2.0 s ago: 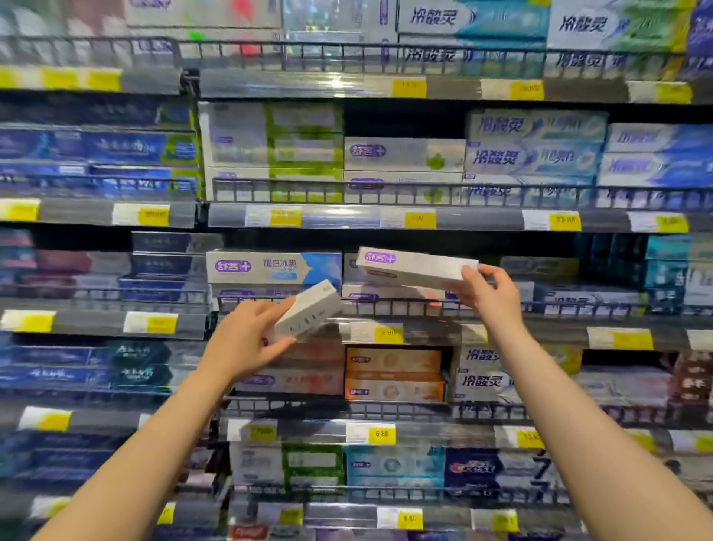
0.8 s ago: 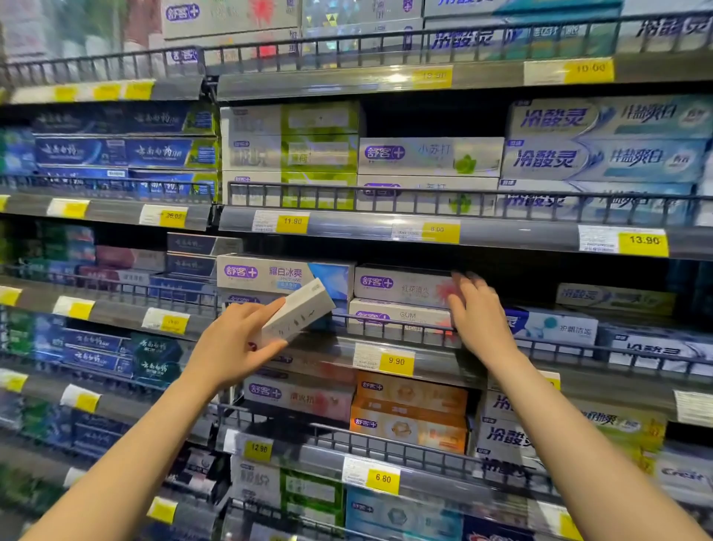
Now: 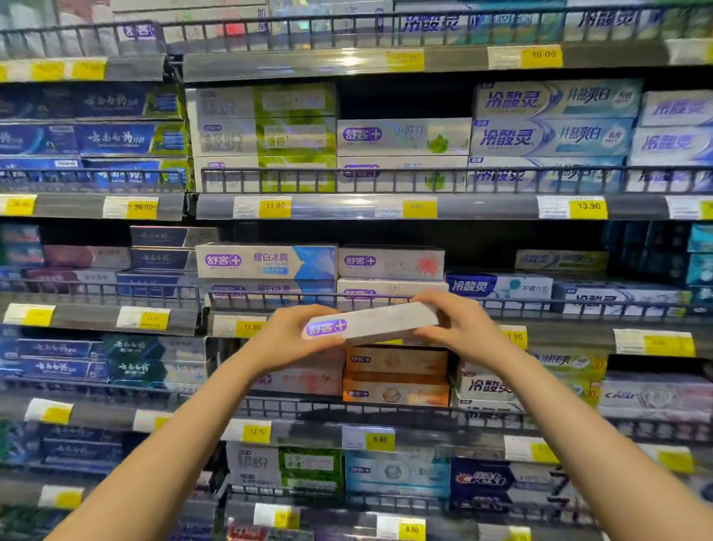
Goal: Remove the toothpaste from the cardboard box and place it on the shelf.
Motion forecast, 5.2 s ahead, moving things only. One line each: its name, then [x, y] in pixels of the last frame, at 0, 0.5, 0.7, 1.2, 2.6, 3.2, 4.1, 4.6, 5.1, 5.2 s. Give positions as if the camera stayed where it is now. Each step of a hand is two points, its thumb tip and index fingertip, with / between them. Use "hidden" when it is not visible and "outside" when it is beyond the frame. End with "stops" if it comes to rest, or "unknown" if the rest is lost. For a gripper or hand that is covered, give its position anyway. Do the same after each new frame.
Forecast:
white toothpaste box with red flower: [371, 323] [380, 331] [382, 310] [393, 258] [394, 265] [399, 264] hidden hidden hidden hidden
left hand: [346, 336]/[347, 311] [335, 317]/[339, 311] [342, 301]/[346, 298] [318, 302]/[311, 292] [354, 319]/[342, 304] [344, 328]/[331, 313] unknown
right hand: [413, 327]/[407, 295] [418, 336]/[417, 294] [414, 340]/[396, 299] [414, 280]/[399, 245] [411, 290]/[403, 264] [403, 310]/[393, 283] outside unknown

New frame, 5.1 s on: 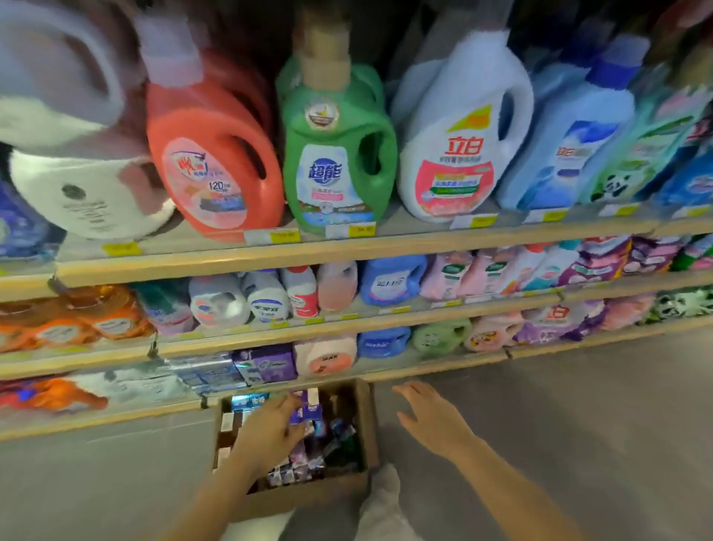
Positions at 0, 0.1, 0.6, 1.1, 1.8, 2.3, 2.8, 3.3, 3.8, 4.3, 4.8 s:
white toothpaste box with red flower: [313, 396] [313, 396] [313, 396] [313, 396] [313, 396] [315, 402] [316, 399] [281, 447] outside hidden hidden
blue and white toothpaste box: hidden hidden hidden [312, 408] [312, 408] [308, 418] [307, 422] [277, 530] outside hidden hidden
left hand: [307, 418]/[302, 395] [311, 405]/[303, 392] [270, 431]/[261, 419] [303, 420]/[291, 414] [347, 428]/[315, 417] [329, 424]/[304, 425] [326, 424]/[300, 425] [285, 505]/[244, 537] outside unknown
right hand: [397, 404]/[392, 378] [392, 387]/[385, 365] [352, 377]/[339, 360] [344, 368]/[328, 364] [336, 393]/[321, 390] [339, 405]/[318, 400] [331, 395]/[318, 392] [292, 428]/[270, 423] outside unknown

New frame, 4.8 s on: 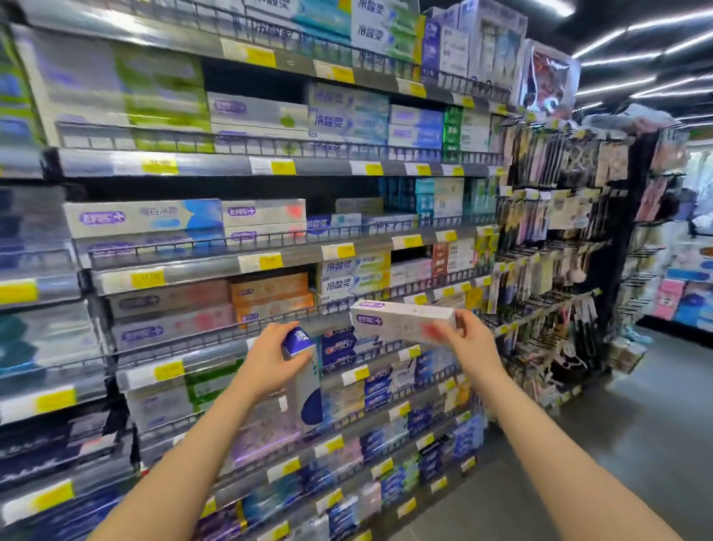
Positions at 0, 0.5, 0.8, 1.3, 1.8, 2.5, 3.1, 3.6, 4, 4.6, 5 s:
white toothpaste box with red flower: [403, 322] [358, 215] [362, 199] [357, 200] [327, 192] [276, 188] stops
blue and white toothpaste box: [303, 377] [280, 301] [287, 276] [306, 263] [302, 265] [270, 267] [276, 270] [337, 261] [365, 271] [413, 252] [435, 274]
left hand: [312, 349]/[299, 321] [280, 267]/[266, 249] [289, 237]/[272, 226] [301, 220]/[285, 192] [296, 223]/[272, 194] [254, 227]/[229, 213] [263, 229]/[241, 218] [323, 225]/[305, 222] [351, 246]/[344, 230] [397, 260]/[393, 236] [410, 248]/[403, 238]
right hand: [436, 317]/[444, 311] [381, 215]/[383, 220] [385, 202]/[383, 205] [378, 206]/[373, 205] [345, 192]/[340, 192] [300, 179]/[300, 177] [313, 194]/[318, 186] [324, 262]/[326, 243] [369, 274]/[366, 254] [430, 250]/[434, 251] [426, 252]/[429, 240]

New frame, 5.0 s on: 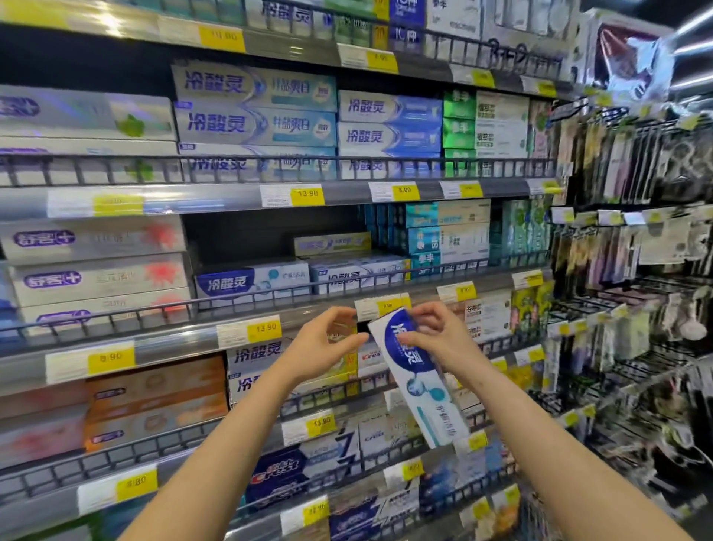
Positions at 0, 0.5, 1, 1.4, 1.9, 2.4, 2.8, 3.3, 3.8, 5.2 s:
blue and white toothpaste box: [418, 377] [380, 346] [308, 282] [267, 270] [261, 285] [259, 284] [256, 286] [250, 280] [261, 290] hidden
left hand: [365, 333]/[359, 310] [344, 324]/[346, 315] [237, 298]/[231, 281] [178, 333]/[163, 304] [177, 327]/[166, 299] [176, 328]/[166, 300] [177, 329]/[166, 300] [150, 328]/[140, 309] outside unknown
right hand: [398, 337]/[408, 313] [359, 349]/[363, 310] [310, 314]/[298, 264] [257, 285]/[239, 242] [247, 279]/[249, 269] [235, 281]/[233, 273] [233, 281]/[229, 270] [206, 305]/[204, 282] [159, 499]/[151, 468] unknown

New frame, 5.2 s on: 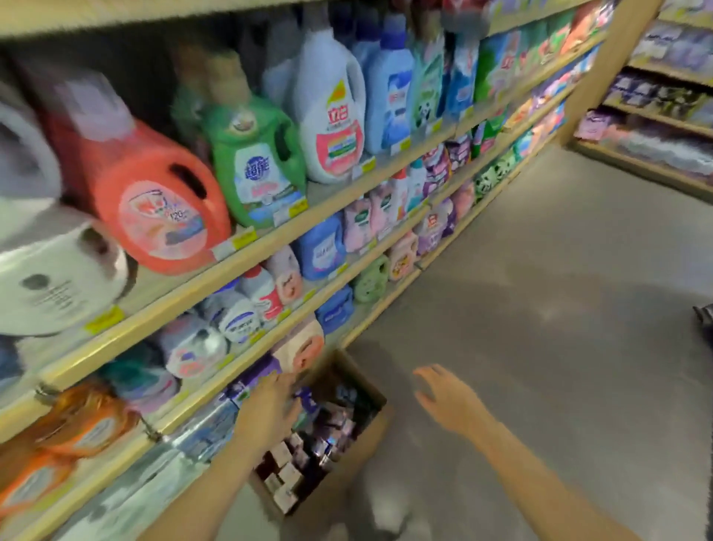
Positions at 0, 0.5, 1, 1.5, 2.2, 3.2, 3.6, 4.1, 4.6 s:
blue and white toothpaste box: hidden [310, 400] [310, 400] [310, 400] [312, 401] [279, 430] [275, 425] [252, 421] outside
blue and white toothpaste box: hidden [301, 394] [301, 394] [301, 394] [301, 394] [300, 393] [308, 400] [299, 364] [251, 439]
left hand: [301, 406]/[295, 393] [267, 394]/[256, 396] [289, 422]/[277, 419] [307, 447]/[290, 424] [306, 439]/[288, 421] [287, 451]/[270, 432] [282, 444]/[265, 435] [261, 443]/[233, 434] outside
right hand: [415, 385]/[412, 366] [346, 342]/[337, 336] [322, 374]/[313, 370] [325, 407]/[314, 396] [319, 407]/[307, 395] [309, 399]/[301, 389] [315, 402]/[303, 394] [309, 356]/[301, 343] [254, 402]/[247, 399]

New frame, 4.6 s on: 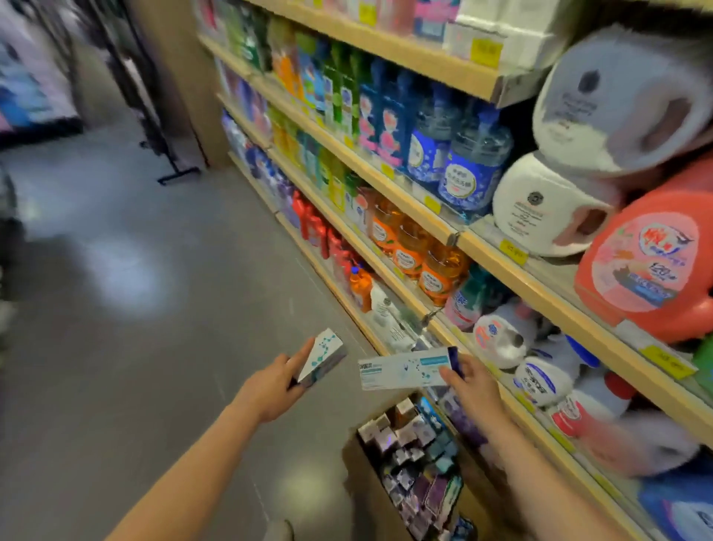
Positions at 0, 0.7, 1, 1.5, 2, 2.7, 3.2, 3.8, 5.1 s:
blue and white toothpaste box: [317, 359] outside outside hidden hidden hidden hidden hidden hidden
blue and white toothpaste box: [409, 369] outside outside outside hidden hidden hidden hidden hidden
left hand: [309, 374]/[309, 329] outside outside unknown
right hand: [440, 371]/[442, 362] outside outside outside unknown

